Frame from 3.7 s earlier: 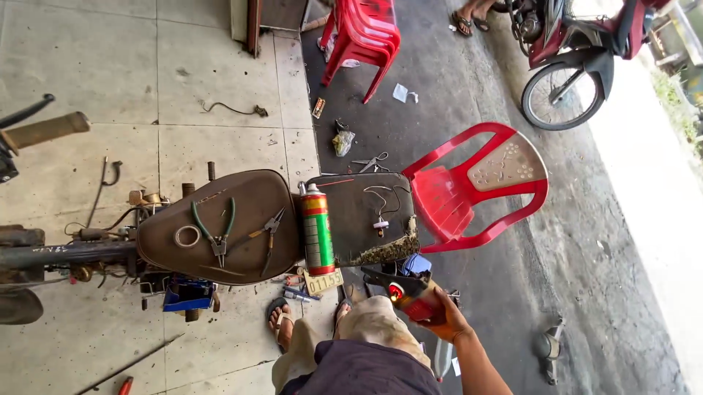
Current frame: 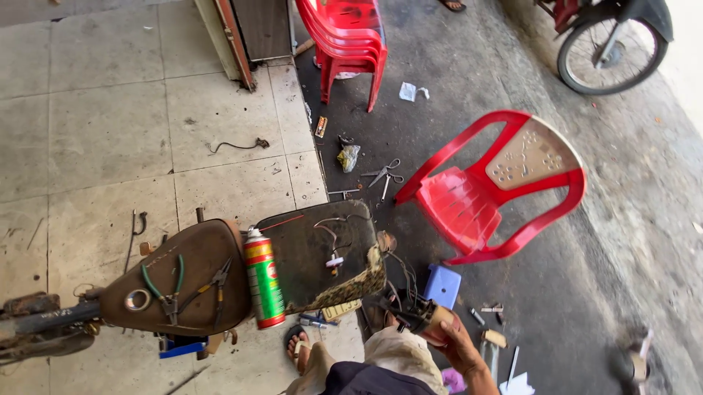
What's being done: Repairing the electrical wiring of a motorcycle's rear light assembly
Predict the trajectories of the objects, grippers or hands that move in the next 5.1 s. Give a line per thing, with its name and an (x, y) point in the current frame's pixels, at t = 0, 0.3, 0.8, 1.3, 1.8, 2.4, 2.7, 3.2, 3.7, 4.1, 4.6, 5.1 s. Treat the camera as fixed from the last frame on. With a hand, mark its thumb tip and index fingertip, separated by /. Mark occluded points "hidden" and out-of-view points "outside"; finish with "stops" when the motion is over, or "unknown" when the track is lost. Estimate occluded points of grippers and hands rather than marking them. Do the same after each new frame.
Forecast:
motorcycle tail light assembly with red lens and black bracket: (422, 316) (432, 291) (431, 246) (406, 220) (391, 217) (387, 246) (388, 237) (389, 240) (357, 227) (312, 230) (297, 245) (295, 245)
right hand: (441, 324)/(436, 308) (454, 291)/(440, 279) (453, 237)/(435, 232) (416, 211)/(403, 206) (390, 200)/(373, 206) (405, 222)/(373, 232) (401, 222)/(373, 232) (399, 229)/(369, 237) (359, 226)/(330, 225) (286, 244)/(282, 234) (262, 260)/(263, 243) (273, 248)/(254, 235)

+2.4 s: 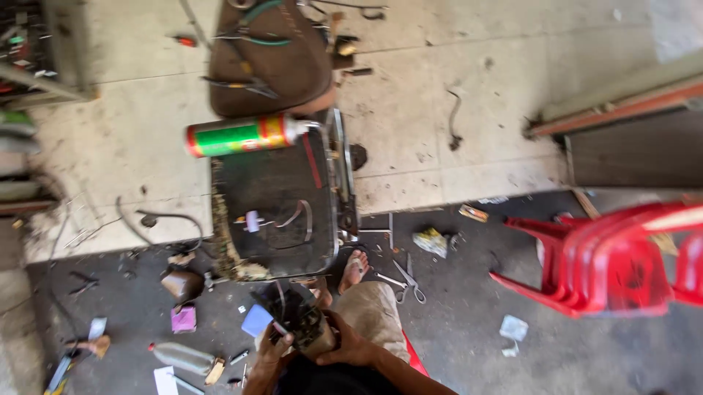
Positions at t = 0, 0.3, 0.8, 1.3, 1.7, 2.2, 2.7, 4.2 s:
motorcycle tail light assembly with red lens and black bracket: (304, 325) (314, 328) (307, 334) (316, 308) (317, 252) (301, 232) (300, 232) hidden
left hand: (290, 339)/(286, 318) (287, 336)/(281, 317) (263, 354)/(270, 320) (285, 333)/(325, 322) (307, 300)/(347, 300) (272, 319)/(297, 313) (251, 324)/(270, 314) (73, 202)/(69, 179)
right hand: (321, 365)/(318, 314) (326, 351)/(322, 309) (314, 353)/(316, 306) (313, 317)/(322, 275) (297, 225)/(317, 215) (281, 195)/(308, 193) (294, 210)/(315, 185) (302, 65)/(307, 50)

